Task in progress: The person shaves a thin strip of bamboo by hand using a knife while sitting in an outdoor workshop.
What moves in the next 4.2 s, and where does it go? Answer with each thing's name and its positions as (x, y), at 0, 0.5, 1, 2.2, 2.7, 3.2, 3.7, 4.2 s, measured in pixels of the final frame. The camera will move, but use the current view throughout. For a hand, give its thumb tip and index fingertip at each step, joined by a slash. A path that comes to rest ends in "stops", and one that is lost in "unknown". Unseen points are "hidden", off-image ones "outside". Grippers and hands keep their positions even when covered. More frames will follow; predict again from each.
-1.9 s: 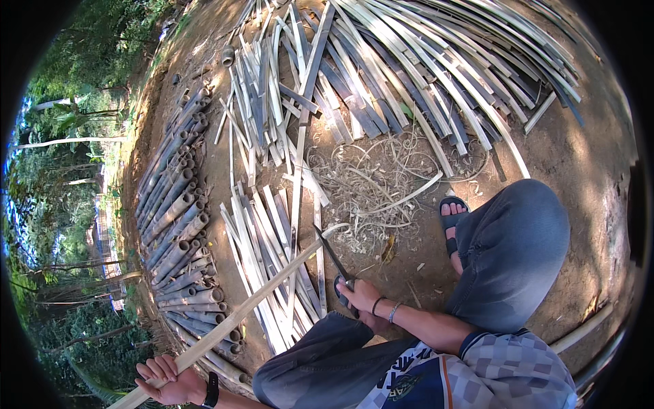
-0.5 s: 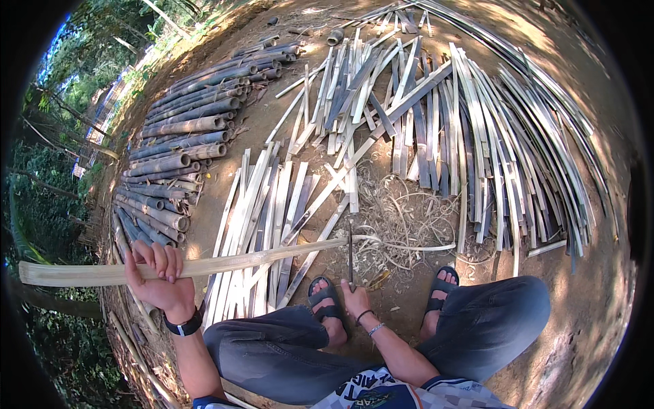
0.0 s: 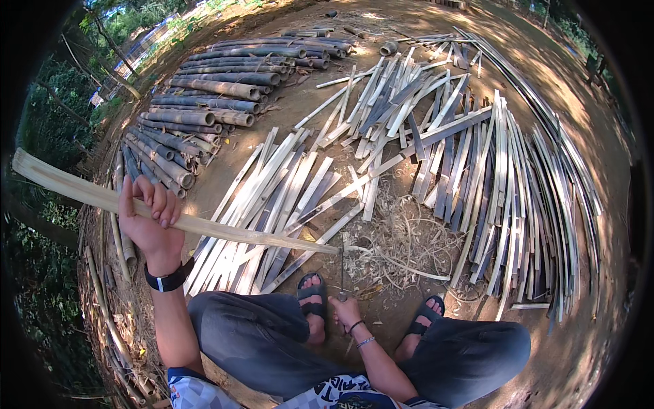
pale bamboo strip: (194, 225) (198, 213) (198, 212) (244, 210) (245, 206) (248, 209) (216, 185) (236, 200)
long dark knife: (342, 272) (353, 264) (347, 267) (348, 260) (340, 242) (351, 266) (357, 261) (358, 272)
left hand: (126, 176)/(144, 203) (148, 160)/(167, 184) (129, 154)/(166, 164) (174, 112)/(228, 121) (167, 113)/(217, 127) (172, 116)/(225, 126) (136, 144)/(175, 149) (152, 143)/(200, 148)
right hand: (329, 297)/(335, 306) (347, 291)/(353, 297) (343, 293)/(352, 303) (356, 283)/(351, 301) (350, 277)/(345, 293) (354, 289)/(352, 306) (365, 280)/(358, 295) (361, 292)/(361, 306)

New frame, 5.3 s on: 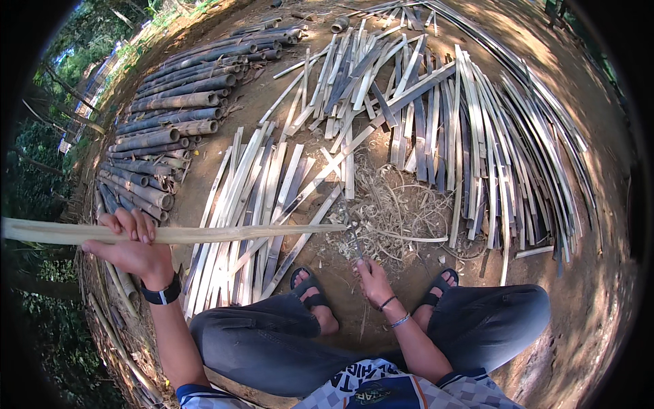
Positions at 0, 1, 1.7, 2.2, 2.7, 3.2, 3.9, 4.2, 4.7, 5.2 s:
pale bamboo strip: (184, 235) (221, 277) (230, 271) (229, 274) (231, 272) (228, 271) (226, 271) (226, 268) (225, 267) (218, 270)
long dark knife: (357, 243) (285, 254) (327, 256) (287, 250) (329, 250) (322, 252) (327, 245) (333, 246) (352, 249) (258, 267)
left hand: (80, 243)/(115, 229) (98, 319)/(132, 305) (93, 316)/(130, 301) (97, 321)/(131, 306) (97, 319)/(132, 302) (94, 316)/(129, 298) (92, 313)/(131, 297) (91, 308)/(130, 295) stops
right hand: (357, 263)/(358, 271) (315, 293)/(319, 303) (328, 281)/(326, 299) (318, 287)/(315, 294) (327, 278)/(326, 293) (323, 277)/(322, 295) (331, 277)/(333, 291) (329, 279)/(333, 292) (342, 272)/(344, 295) (293, 307)/(302, 316)

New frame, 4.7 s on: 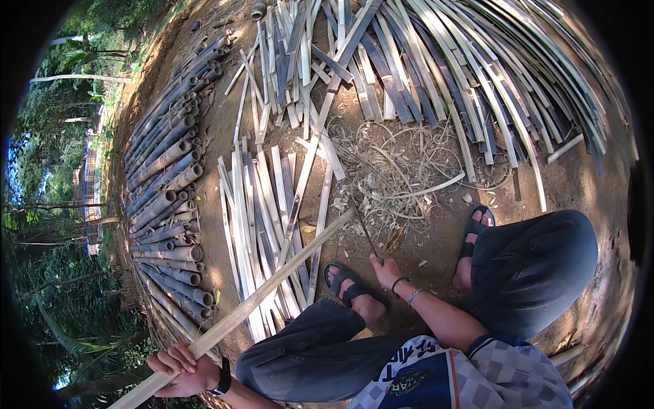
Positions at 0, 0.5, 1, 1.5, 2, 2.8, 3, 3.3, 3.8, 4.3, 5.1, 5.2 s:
pale bamboo strip: (235, 318) (230, 324) (225, 332) stops
long dark knife: (365, 229) (273, 297) (281, 275) (272, 285) (278, 276) (298, 258) (278, 274) (294, 263) (265, 294) (249, 308) (279, 273) (290, 263)
left hand: (150, 393)/(170, 374) (152, 394)/(169, 374) (155, 398)/(171, 374) (157, 403)/(172, 377) stops
right hand: (364, 258)/(376, 278) (317, 322)/(333, 323) (318, 317)/(335, 322) (315, 318)/(335, 322) (313, 313)/(333, 322) (322, 301)/(340, 309) (319, 305)/(338, 313) (327, 297)/(342, 307) (308, 319)/(325, 322) (300, 335)/(318, 335) (318, 306)/(332, 312) (322, 299)/(336, 308)

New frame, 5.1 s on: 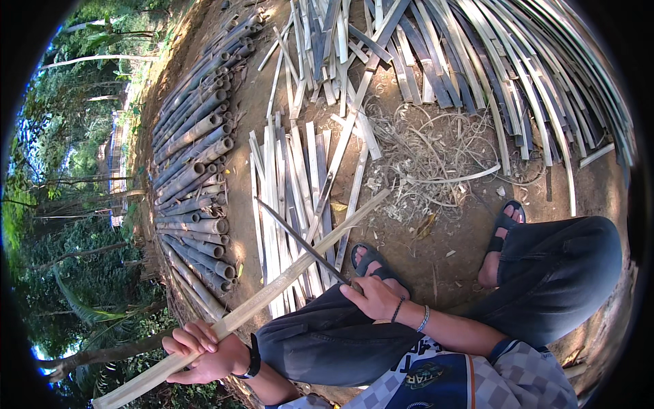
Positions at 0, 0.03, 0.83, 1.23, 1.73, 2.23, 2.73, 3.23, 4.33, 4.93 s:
long dark knife: (308, 247) (320, 238) (309, 242) (310, 242) (322, 231) (312, 245) (332, 227) (307, 246) (339, 222) (324, 233)
right hand: (345, 285)/(357, 294) (350, 279)/(361, 289) (344, 283)/(362, 298) (338, 286)/(355, 302) (352, 272)/(367, 290) (348, 278)/(365, 293) (360, 265)/(375, 282) (347, 280)/(363, 293) (367, 256)/(374, 275) (364, 264)/(372, 279)

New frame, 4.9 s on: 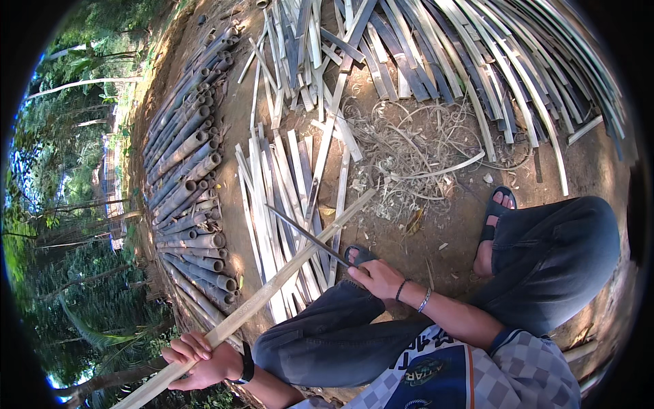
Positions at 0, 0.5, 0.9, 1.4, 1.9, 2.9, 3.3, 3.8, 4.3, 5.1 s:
pale bamboo strip: (240, 317) (240, 316) (240, 315) (239, 311) (238, 311) (236, 309) (234, 308) (235, 305) (233, 304) (232, 300)
long dark knife: (312, 239) (342, 225) (341, 223) (338, 223) (324, 230) (355, 222) (355, 221) (332, 225) (351, 211) (370, 206)
left hand: (165, 385)/(185, 363) (166, 386)/(184, 363) (163, 385)/(184, 362) (161, 381)/(182, 359) (159, 379)/(180, 358) (156, 374)/(177, 353) (154, 373)/(176, 352) (152, 373)/(172, 351) (149, 368)/(171, 347) (145, 366)/(167, 344)
right hand: (353, 267)/(365, 280) (361, 255)/(370, 271) (363, 248)/(371, 269) (357, 252)/(365, 274) (356, 257)/(371, 276) (365, 246)/(375, 264) (363, 243)/(375, 266) (358, 252)/(369, 266) (374, 238)/(384, 258) (380, 237)/(392, 251)

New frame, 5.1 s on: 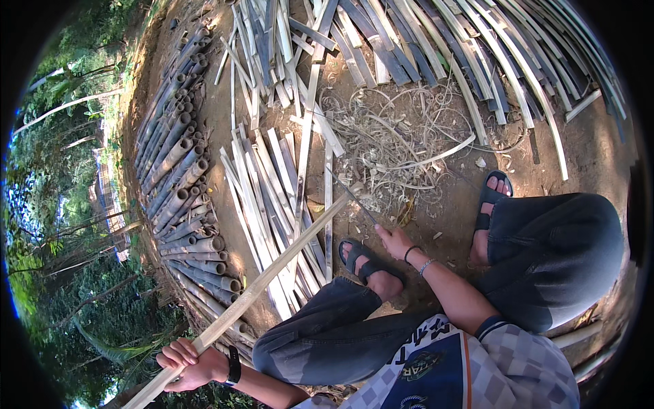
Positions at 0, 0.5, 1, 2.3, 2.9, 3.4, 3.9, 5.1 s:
pale bamboo strip: (228, 318) (229, 321) (228, 330) (207, 348) (202, 346) (222, 330) (189, 335) (160, 336)
long dark knife: (358, 202) (333, 217) (326, 224) (334, 221) (332, 217) (361, 207) (370, 205) (358, 215)
left hand: (159, 388)/(175, 366) (163, 395)/(178, 373) (174, 392)/(187, 369) (176, 390)/(187, 365) (171, 390)/(182, 365) (171, 388)/(184, 367) (151, 371)/(166, 345) (138, 356)/(153, 325)
right hand: (370, 234)/(385, 245) (359, 247)/(374, 256) (358, 251)/(371, 258) (355, 252)/(367, 253) (352, 249)/(364, 255) (374, 234)/(386, 253) (381, 223)/(389, 241) (374, 241)/(387, 249)

